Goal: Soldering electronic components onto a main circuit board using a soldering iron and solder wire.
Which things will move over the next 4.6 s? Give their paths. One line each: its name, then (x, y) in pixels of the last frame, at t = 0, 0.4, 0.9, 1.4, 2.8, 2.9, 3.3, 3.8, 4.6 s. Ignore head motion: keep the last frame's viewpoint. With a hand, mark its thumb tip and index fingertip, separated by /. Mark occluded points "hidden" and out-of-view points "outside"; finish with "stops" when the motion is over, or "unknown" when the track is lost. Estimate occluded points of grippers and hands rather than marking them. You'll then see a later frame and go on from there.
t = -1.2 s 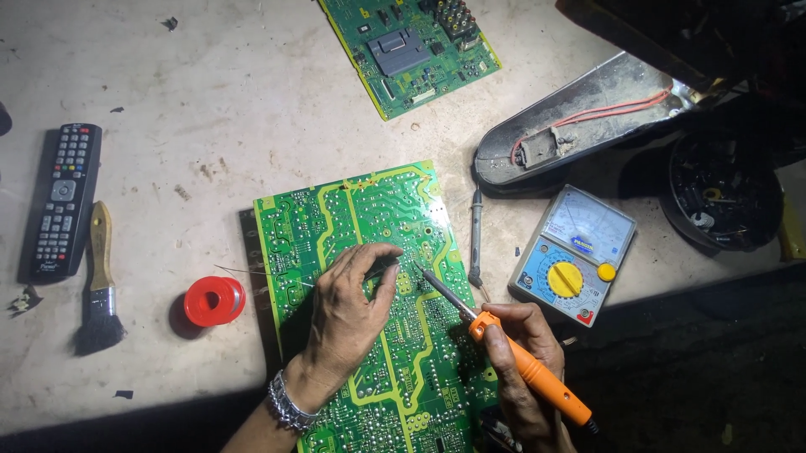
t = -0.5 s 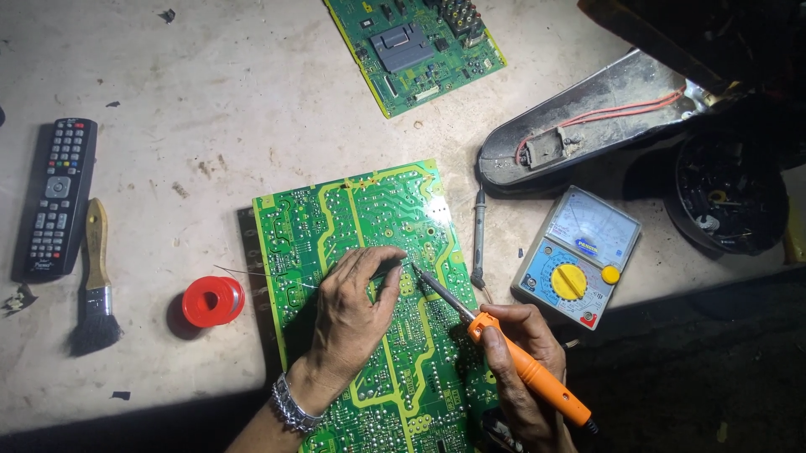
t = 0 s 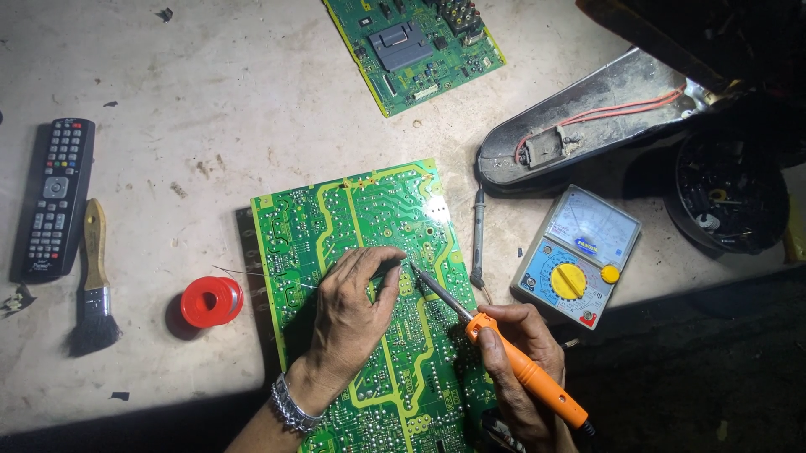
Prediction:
orange-handled soldering iron: (505, 350) (505, 350) (511, 354) (509, 353) (507, 354) (508, 354) (505, 355) (523, 354) (536, 340)
thin solder wire: (286, 278) (286, 278) (287, 279) (288, 279) (293, 281) (293, 281) (291, 283) (248, 288) (211, 351)
left hand: (399, 267)/(404, 256) (398, 268)/(404, 255) (402, 274)/(406, 261) (402, 274)/(407, 262) (406, 276)/(409, 255) (406, 276)/(409, 255) (405, 273)/(408, 255) (327, 300)/(322, 289) (275, 340)/(275, 329)
right hand: (484, 332)/(480, 316) (482, 330)/(479, 317) (492, 337)/(488, 321) (490, 337)/(485, 320) (489, 336)/(484, 320) (488, 338)/(482, 323) (485, 339)/(481, 321) (512, 336)/(503, 318) (536, 329)/(525, 310)

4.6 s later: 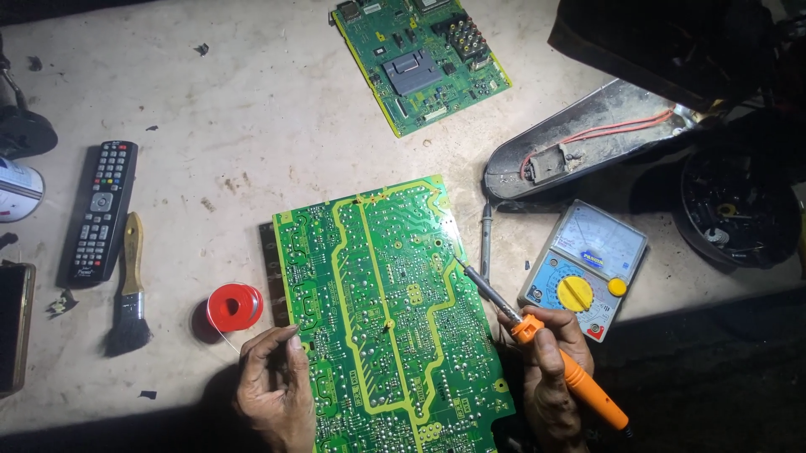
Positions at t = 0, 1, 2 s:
orange-handled soldering iron: (544, 346) (507, 347) (501, 351)
thin solder wire: (236, 349) (302, 280) (304, 276)
left hand: (294, 341)/(294, 330) (395, 271)/(401, 262) (402, 273)/(410, 258)
right hand: (543, 335)/(533, 317) (490, 328)/(488, 313) (482, 333)/(481, 320)

